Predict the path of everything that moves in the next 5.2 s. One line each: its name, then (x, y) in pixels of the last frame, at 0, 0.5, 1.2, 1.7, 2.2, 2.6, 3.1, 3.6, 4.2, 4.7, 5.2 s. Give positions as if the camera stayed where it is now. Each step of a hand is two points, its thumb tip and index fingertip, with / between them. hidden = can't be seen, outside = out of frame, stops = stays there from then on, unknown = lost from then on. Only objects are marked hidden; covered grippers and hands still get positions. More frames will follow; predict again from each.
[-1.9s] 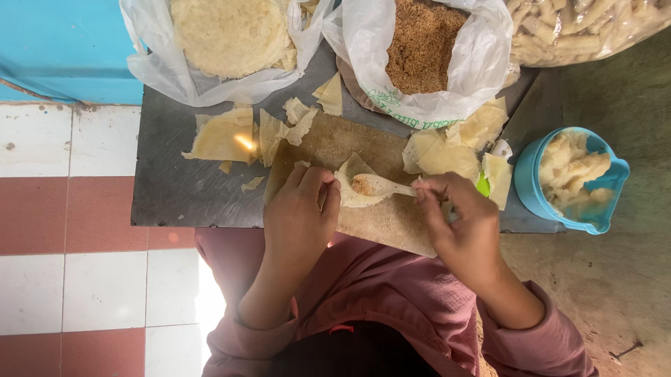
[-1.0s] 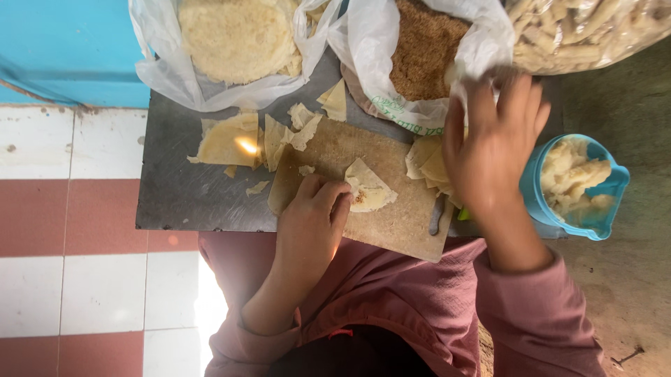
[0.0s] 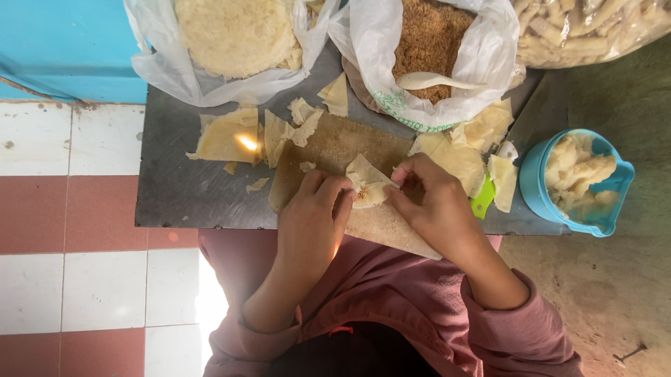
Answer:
thin pastry wrapper piece: (368, 182) (359, 180) (363, 176) (364, 173) (361, 172) (364, 173) (363, 171) (364, 168) (359, 157) hidden hidden
left hand: (352, 195)/(347, 187) (351, 194)/(343, 185) (345, 206)/(357, 192) (358, 196)/(354, 188) (354, 181)/(345, 169) (357, 189)/(355, 177) (358, 183)/(353, 173) (340, 188)/(351, 156) (337, 162)/(349, 119) (296, 121)/(290, 70) (280, 114)/(276, 93)
right hand: (391, 190)/(401, 181) (367, 189)/(372, 176) (374, 196)/(378, 187) (371, 189)/(376, 183) (370, 181)/(373, 173) (369, 189)/(371, 174) (368, 188)/(371, 170) (373, 183)/(371, 160) (366, 171)/(364, 144) (473, 98)/(464, 84) unknown

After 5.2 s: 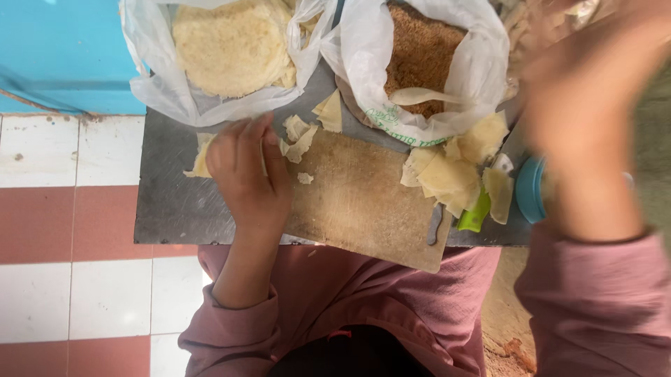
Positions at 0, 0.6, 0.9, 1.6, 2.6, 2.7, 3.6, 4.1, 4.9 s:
thin triangular pastry wrapper piece: (329, 111) (347, 153) (360, 185) (373, 211) (376, 218) (377, 215) (372, 211) (382, 217) (372, 209)
left hand: (271, 136)/(266, 117) (329, 173)/(317, 131) (361, 206)/(354, 190) (370, 226)/(365, 207) (369, 203)/(370, 198) (371, 206)/(372, 200) (355, 196)/(356, 191) (365, 201)/(361, 189) (370, 191)/(363, 187)

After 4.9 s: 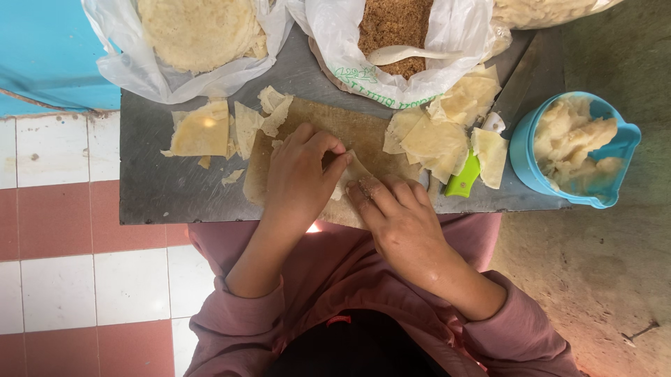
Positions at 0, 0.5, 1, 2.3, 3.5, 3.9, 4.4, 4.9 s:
small white plastic spoon: (407, 52) (407, 52) (407, 52) (407, 52) (413, 56) (406, 30) (400, 24) (375, 132)
thin triangular pastry wrapper piece: (349, 176) (352, 179) (351, 174) (339, 180) (351, 147) (333, 149) stops
left hand: (347, 157)/(338, 154) (349, 200)/(351, 179) (362, 228)/(355, 195) (329, 186)/(314, 174) (339, 146)/(335, 141) (313, 157)/(308, 154) (306, 159)/(305, 149) (310, 164)/(301, 150)
right hand: (371, 218)/(351, 187) (378, 211)/(362, 184) (608, 198)/(589, 164) (371, 183)/(339, 156) (442, 63)/(447, 56) (421, 31)/(420, 29) (441, 8)/(438, 13) (417, 122)/(413, 119)

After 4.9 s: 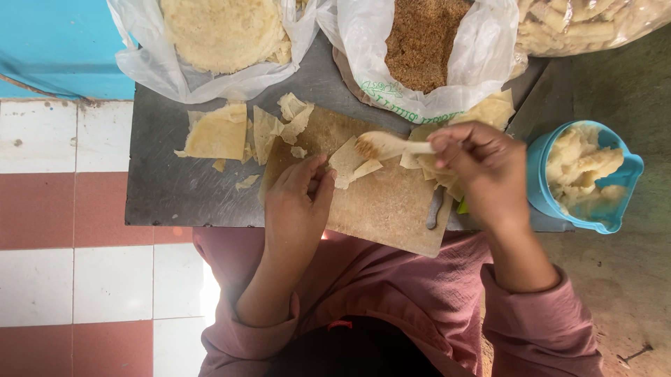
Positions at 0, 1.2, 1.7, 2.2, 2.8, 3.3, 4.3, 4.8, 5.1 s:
small white plastic spoon: (398, 147) (441, 143) (435, 150) (399, 162) (447, 65) (436, 64) stops
thin triangular pastry wrapper piece: (353, 162) (352, 163) (360, 163) (337, 160) (348, 170) (375, 215) (369, 189) (367, 188) (364, 185)
left hand: (331, 174)/(323, 160) (372, 205)/(385, 164) (344, 166)/(334, 154) (331, 164)/(317, 131) (331, 185)/(316, 141) (367, 221)/(362, 168) (355, 224)/(365, 203) (358, 238)/(367, 203) (359, 232)/(367, 200)
right hand: (441, 140)/(437, 136) (489, 148)/(489, 140) (483, 153)/(482, 146) (442, 162)/(439, 155) (486, 70)/(484, 67) (386, 196)/(381, 197) (403, 153)/(392, 137) (402, 173)/(394, 147) (467, 194)/(452, 177)

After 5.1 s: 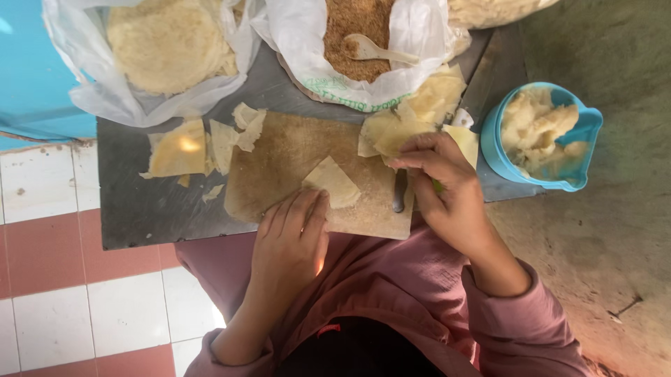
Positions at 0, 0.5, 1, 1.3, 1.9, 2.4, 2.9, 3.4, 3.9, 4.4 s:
left hand: (321, 226)/(322, 193) (329, 233)/(323, 200) (330, 231)/(323, 198) (332, 227)/(325, 189) (333, 224)/(332, 187) (314, 221)/(312, 192) (312, 186)/(295, 174) (314, 185)/(303, 182) (304, 189)/(293, 191) (303, 187)/(291, 189)
right hand: (415, 172)/(396, 158) (461, 211)/(463, 179) (400, 240)/(403, 192) (386, 222)/(387, 176) (575, 173)/(561, 133) (566, 165)/(551, 132) (567, 175)/(548, 147) (576, 199)/(547, 182) (567, 203)/(543, 185) (357, 178)/(311, 151)

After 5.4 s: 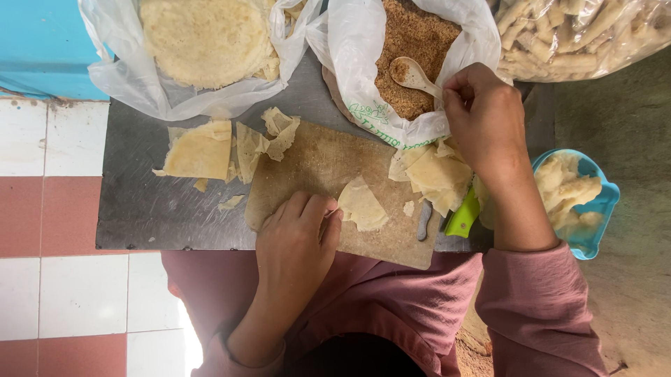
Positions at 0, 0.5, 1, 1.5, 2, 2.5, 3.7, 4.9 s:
small white plastic spoon: (426, 84) (439, 121) (377, 213) (373, 218) (426, 103) (423, 91) stops
thin triangular pastry wrapper piece: (362, 204) (359, 204) (357, 205) (356, 205) (365, 206) (360, 204) (354, 197) (350, 192)
left hand: (338, 213)/(330, 207) (328, 212)/(327, 208) (327, 217)/(326, 208) (328, 219)/(323, 212) (344, 217)/(344, 201) (344, 219)/(338, 208) (341, 238)/(341, 217) (343, 203)/(337, 196)
right hand: (448, 93)/(453, 90) (480, 144)/(477, 137) (413, 249)/(410, 235) (406, 266)/(395, 251) (451, 137)/(448, 122) (382, 228)/(393, 221) (363, 232)/(362, 216) (354, 215)/(359, 201)

